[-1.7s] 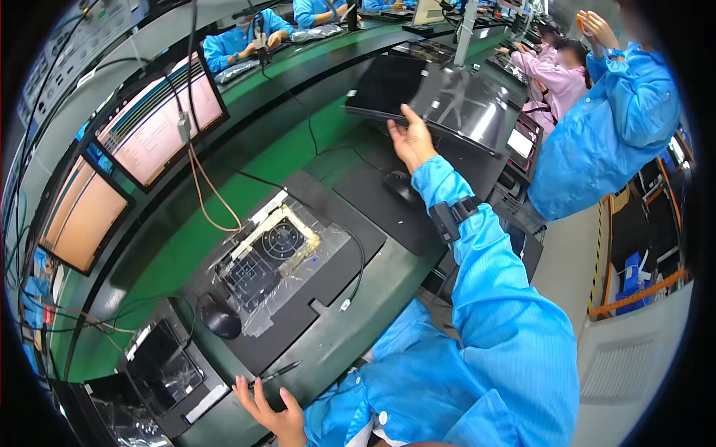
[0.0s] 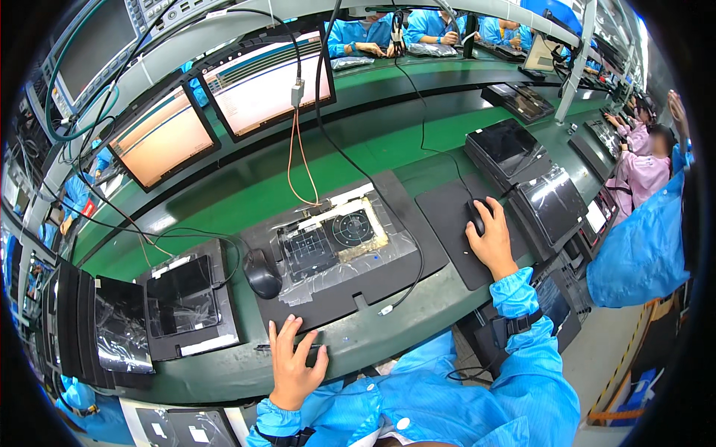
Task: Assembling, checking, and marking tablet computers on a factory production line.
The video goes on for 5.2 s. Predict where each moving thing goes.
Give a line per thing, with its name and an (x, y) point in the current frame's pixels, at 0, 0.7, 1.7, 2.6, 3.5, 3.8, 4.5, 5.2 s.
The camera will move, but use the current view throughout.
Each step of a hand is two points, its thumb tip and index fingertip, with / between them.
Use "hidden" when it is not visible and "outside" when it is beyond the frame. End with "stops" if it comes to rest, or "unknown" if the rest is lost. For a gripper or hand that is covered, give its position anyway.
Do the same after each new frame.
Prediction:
film-wrapped black tablet: (553, 201) (553, 201) (551, 194) (243, 349) (236, 343) (238, 347) (299, 306) (400, 195)
black cable with white plug: (418, 251) (418, 251) (418, 251) (419, 248) (366, 278) (370, 276) (384, 214) (452, 159)
left hand: (319, 350)/(314, 335) (318, 351)/(313, 336) (317, 363)/(319, 352) (226, 368)/(231, 358) (221, 367)/(226, 350) (225, 368)/(230, 355) (343, 365)/(345, 338) (367, 337)/(366, 311)
right hand: (472, 223)/(477, 202) (473, 222)/(477, 202) (546, 212)/(550, 199) (389, 325)/(382, 317) (313, 353)/(305, 341) (318, 355)/(311, 345) (393, 283)/(373, 281) (466, 199)/(451, 195)

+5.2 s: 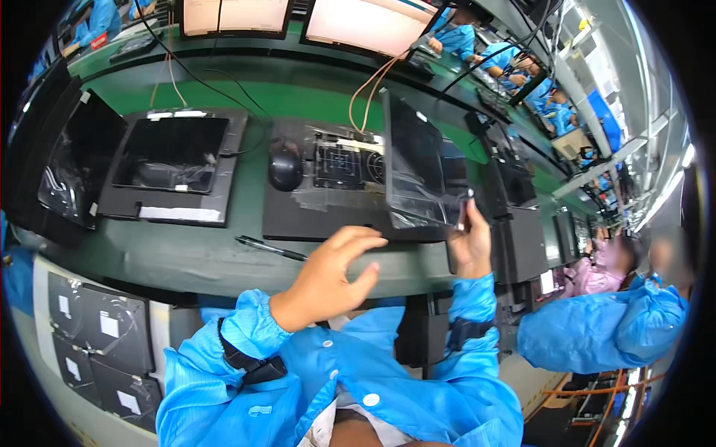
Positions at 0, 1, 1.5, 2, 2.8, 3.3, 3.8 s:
film-wrapped black tablet: (425, 168) (369, 176) stops
film-wrapped black tablet: hidden (518, 144) (509, 139) (500, 143) (513, 158) (530, 237) (530, 237)
film-wrapped black tablet: hidden (490, 120) (476, 115) (463, 116) (516, 139) (518, 175) (518, 175)
black foam tray: hidden (502, 138) (490, 131) (481, 134) (512, 166) (521, 238) (521, 238)
black cable with white plug: (468, 168) (442, 162) stops
black computer mouse: (284, 164) (284, 164) (284, 164) (284, 164) (284, 164) (284, 164) (265, 150)
left hand: (372, 268)/(383, 242) (322, 215)/(311, 170) (306, 270)/(312, 266) (313, 276)/(318, 275) (308, 271)/(314, 267) (283, 257)/(288, 252) (193, 202)/(168, 168)
right hand: (473, 201)/(463, 191) (403, 225)/(408, 196) (474, 128)/(468, 131) (469, 135)/(465, 139) (533, 187)/(527, 185) (551, 250)/(551, 252) (259, 159)/(258, 142)

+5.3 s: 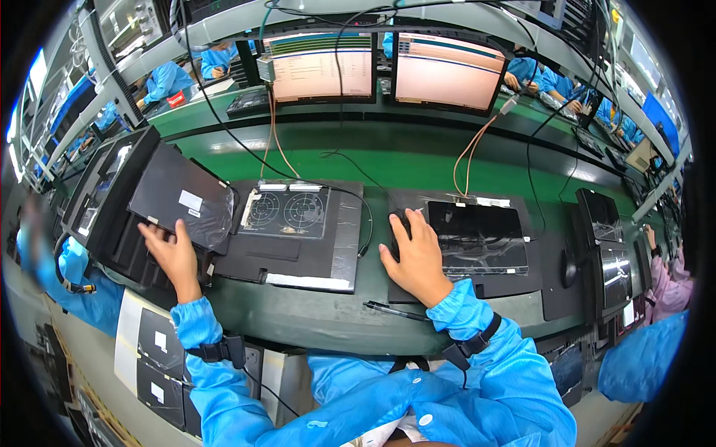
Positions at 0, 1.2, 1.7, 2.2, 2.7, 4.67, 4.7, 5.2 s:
film-wrapped black tablet: (614, 274) (614, 274) (614, 274) (614, 264) (341, 325) (304, 317) (305, 308) (287, 222)
black cable with white plug: (367, 210) (367, 210) (367, 210) (367, 210) (367, 210) (357, 242) (358, 234) (361, 200)
left hand: (176, 222)/(150, 218) (310, 290)/(311, 287) (290, 285)/(290, 280) (373, 321)/(377, 315) (299, 320)/(306, 304) (274, 342)/(275, 322) (268, 334)/(271, 317) (282, 266)/(254, 240)
right hand: (386, 247)/(395, 218) (389, 246)/(395, 221) (529, 237)/(544, 216) (605, 280)/(611, 272) (410, 364)/(402, 346) (342, 311)/(337, 301) (345, 294)/(338, 285) (326, 220)/(324, 216)

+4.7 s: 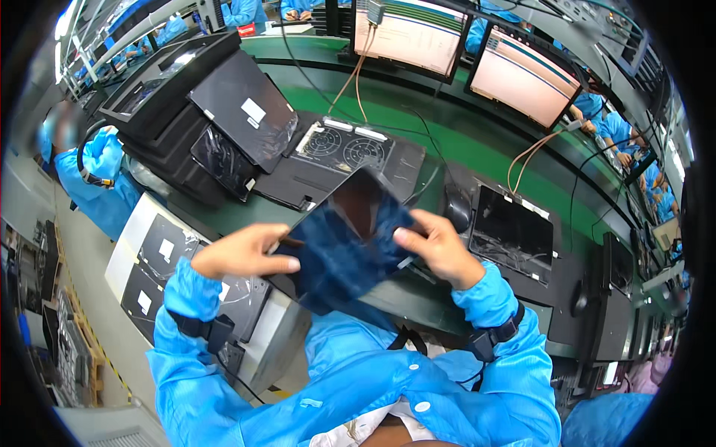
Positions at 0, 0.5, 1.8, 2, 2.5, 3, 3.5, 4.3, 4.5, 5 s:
film-wrapped black tablet: (347, 240) (346, 160) (343, 154) (357, 158) (248, 127) (268, 206) (263, 217) (256, 224) (250, 222) (250, 228)
black cable with white plug: (432, 177) (431, 161) (432, 156) (457, 173) (367, 168) (367, 168) (367, 168) (367, 168) (367, 168) (390, 189)
left hand: (297, 258)/(303, 244) (326, 201)/(307, 167) (334, 163)/(348, 162) (347, 165)/(355, 160) (247, 160)/(241, 142) (273, 236)/(268, 218) (272, 249)/(265, 232) (267, 256)/(261, 239) (260, 250)/(253, 231) (245, 247)/(247, 232)
right hand: (391, 238)/(383, 230) (383, 170)/(381, 167) (392, 154)/(382, 182) (414, 166)/(402, 194) (441, 208)/(459, 186) (430, 209)/(447, 189) (434, 210)/(447, 191) (432, 208)/(446, 185) (382, 208)/(381, 183) (350, 230)/(347, 220)

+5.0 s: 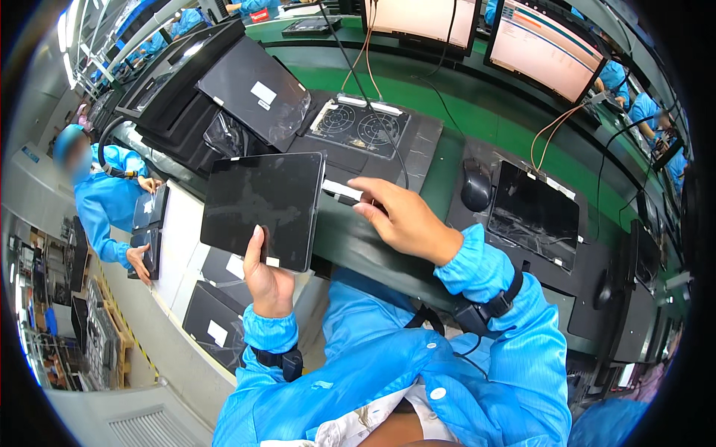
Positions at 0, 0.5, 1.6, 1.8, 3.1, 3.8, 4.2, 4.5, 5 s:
film-wrapped black tablet: (263, 209) (279, 208) (364, 141) stops
film-wrapped black tablet: (646, 255) (646, 255) (646, 255) (646, 255) (646, 255) (646, 255) (646, 255) (646, 255) (667, 271)
black foam tray: (634, 330) (634, 330) (634, 330) (634, 330) (634, 330) (634, 330) (634, 330) (638, 319) (658, 344)
black pen: hidden hidden hidden (434, 238) (253, 338) (464, 258) (458, 259) stops
left hand: (258, 228)/(259, 214) (275, 225)/(281, 210) (314, 208)/(332, 207) (303, 299)/(305, 294) (268, 341)/(247, 323) (238, 230)/(224, 218) (445, 291)/(458, 288) (444, 279)/(454, 277) (447, 286)/(456, 283)
right hand: (360, 208)/(357, 198) (360, 224)/(356, 211) (394, 188)/(393, 165) (440, 242)/(450, 229) (266, 339)/(250, 328) (456, 275)/(477, 264) (606, 352)/(610, 359) (629, 339)/(617, 340) unknown

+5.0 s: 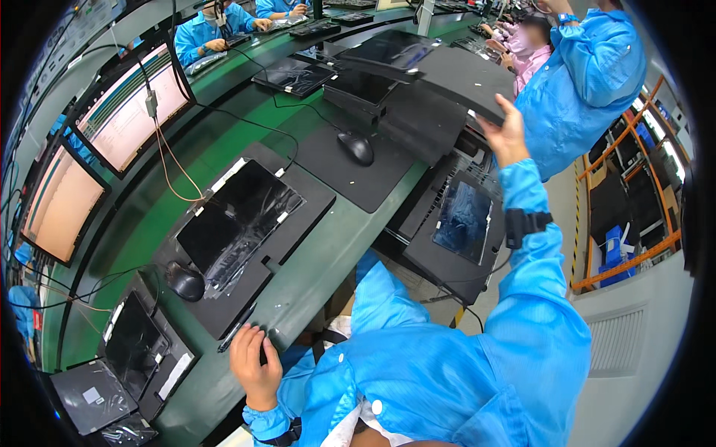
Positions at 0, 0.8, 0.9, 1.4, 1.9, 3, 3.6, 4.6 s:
film-wrapped black tablet: (238, 216) (238, 216) (238, 216) (238, 216) (238, 216) (223, 231) outside outside
film-wrapped black tablet: (388, 50) (364, 79) stops
black foam tray: (464, 78) (515, 59) (436, 88) outside stops
left hand: (263, 340)/(261, 334) (267, 345)/(257, 332) (272, 363)/(224, 335) outside outside (233, 258)/(228, 228) outside (263, 443)/(238, 445)
right hand: (500, 94)/(495, 91) (594, 60)/(574, 47) (584, 83)/(560, 56) (224, 439)/(205, 420) (234, 397)/(209, 385) (283, 166)/(276, 144) (348, 137)/(350, 115) (341, 150)/(344, 130)

